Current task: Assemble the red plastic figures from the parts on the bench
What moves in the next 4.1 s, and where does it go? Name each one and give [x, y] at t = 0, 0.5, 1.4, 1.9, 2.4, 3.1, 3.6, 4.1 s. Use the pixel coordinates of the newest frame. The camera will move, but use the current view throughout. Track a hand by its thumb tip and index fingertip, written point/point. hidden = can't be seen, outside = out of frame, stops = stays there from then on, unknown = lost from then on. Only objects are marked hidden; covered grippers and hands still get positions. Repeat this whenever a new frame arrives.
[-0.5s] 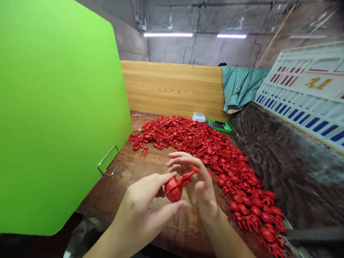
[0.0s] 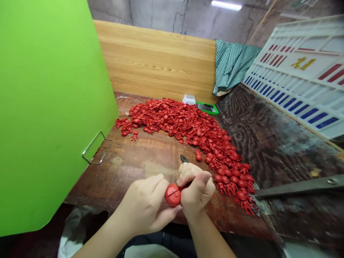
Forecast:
red plastic figure: [174, 194] [177, 202] [192, 228] [192, 247] [200, 235] [195, 232] [198, 232] [191, 225]
left hand: [180, 206]/[166, 201] [181, 212]/[168, 210] [177, 217]/[193, 200] unknown

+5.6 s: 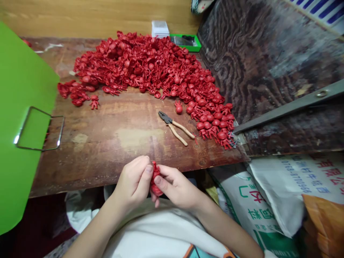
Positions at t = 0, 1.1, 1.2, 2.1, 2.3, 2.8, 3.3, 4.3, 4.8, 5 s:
red plastic figure: [155, 179] [149, 161] [149, 160] [144, 162] [141, 154] [143, 149] [143, 153] [159, 158] [162, 147] [159, 148]
left hand: [152, 166]/[148, 183] [159, 158]/[159, 155] [158, 158]/[159, 155] [145, 157]/[155, 144] [148, 152]/[146, 135] [152, 148]/[154, 149] [151, 151]/[157, 152] [142, 153]/[163, 148] [162, 152]/[163, 144] [160, 149]/[163, 144]
right hand: [153, 178]/[151, 185] [152, 159]/[147, 165] [152, 159]/[147, 166] [141, 158]/[142, 170] [137, 153]/[143, 163] [138, 151]/[144, 162] [138, 153]/[142, 165] [173, 139]/[156, 164] unknown

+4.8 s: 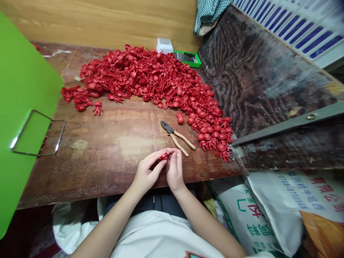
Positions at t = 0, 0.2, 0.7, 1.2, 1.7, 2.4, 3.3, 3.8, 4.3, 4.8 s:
red plastic figure: [165, 157] [162, 158] [163, 164] [163, 164] [163, 167] [159, 170] [153, 170] [152, 168] [129, 146] [133, 148]
pliers with tan handles: [175, 135] [175, 135] [175, 135] [175, 135] [175, 135] [175, 135] [175, 135] [175, 135] [171, 136] [172, 148]
left hand: [164, 162]/[166, 154] [163, 159]/[166, 154] [169, 173]/[166, 157] [163, 172]/[163, 165] [162, 173]/[160, 168] [164, 177]/[153, 174] [156, 172]/[147, 176] [156, 172]/[146, 177] [134, 146]/[134, 147] [133, 144]/[138, 146]

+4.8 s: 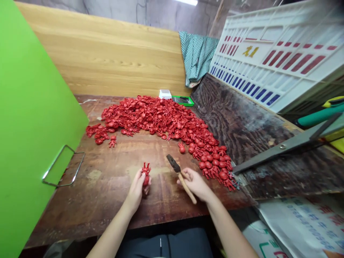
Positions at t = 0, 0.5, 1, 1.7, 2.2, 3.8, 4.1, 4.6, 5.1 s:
red plastic figure: [146, 176] [149, 179] [150, 179] [150, 183] [151, 180] hidden hidden hidden hidden
pliers with tan handles: [180, 176] [167, 194] [165, 196] [163, 203] [166, 199] [181, 177] [180, 177] [179, 178] [179, 172]
left hand: [147, 172]/[149, 174] [147, 176]/[154, 173] [147, 176]/[154, 181] [147, 182]/[153, 185] [146, 174]/[150, 186] unknown
right hand: [176, 180]/[182, 178] [162, 204]/[173, 193] [174, 191]/[167, 188] [166, 219]/[166, 204] [176, 191]/[168, 200] [184, 193]/[186, 181] [184, 192]/[182, 184] [181, 189]/[183, 178] [180, 182]/[183, 173]

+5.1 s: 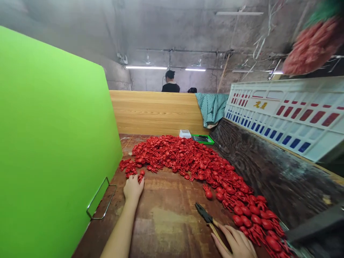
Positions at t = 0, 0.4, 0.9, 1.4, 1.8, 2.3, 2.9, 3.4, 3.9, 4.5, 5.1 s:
pliers with tan handles: [212, 224] [212, 205] stops
red plastic figure half: [141, 176] [151, 182] [152, 176] [153, 175] [156, 179] [173, 228] [185, 239] [197, 257] outside outside outside
red plastic figure half: hidden hidden hidden [179, 166] [189, 186] [187, 218] [207, 242] [225, 256] outside outside outside
left hand: [143, 179]/[139, 179] [154, 183]/[151, 180] [150, 170]/[149, 171] [150, 170]/[151, 169] [151, 173]/[155, 174] [173, 224]/[172, 211] [203, 245]/[198, 229] outside/[222, 247] outside outside outside
right hand: [215, 240]/[218, 226] [189, 185]/[187, 187] [188, 167]/[186, 168] [176, 162]/[178, 161] [193, 184]/[187, 182] [190, 225]/[182, 208] [207, 245]/[203, 234] outside/[223, 243] outside outside outside

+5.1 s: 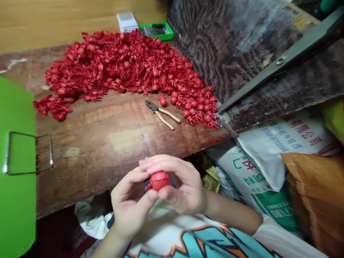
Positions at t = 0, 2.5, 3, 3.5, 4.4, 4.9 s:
red plastic figure half: [159, 185] [57, 14] [60, 23] [62, 24] [57, 32] [71, 29]
red plastic figure half: [160, 176] [70, 11] [75, 23] [77, 22] [75, 33] [84, 26]
right hand: [161, 203]/[142, 177] [62, 36]/outside [75, 50]/outside [64, 44]/outside unknown

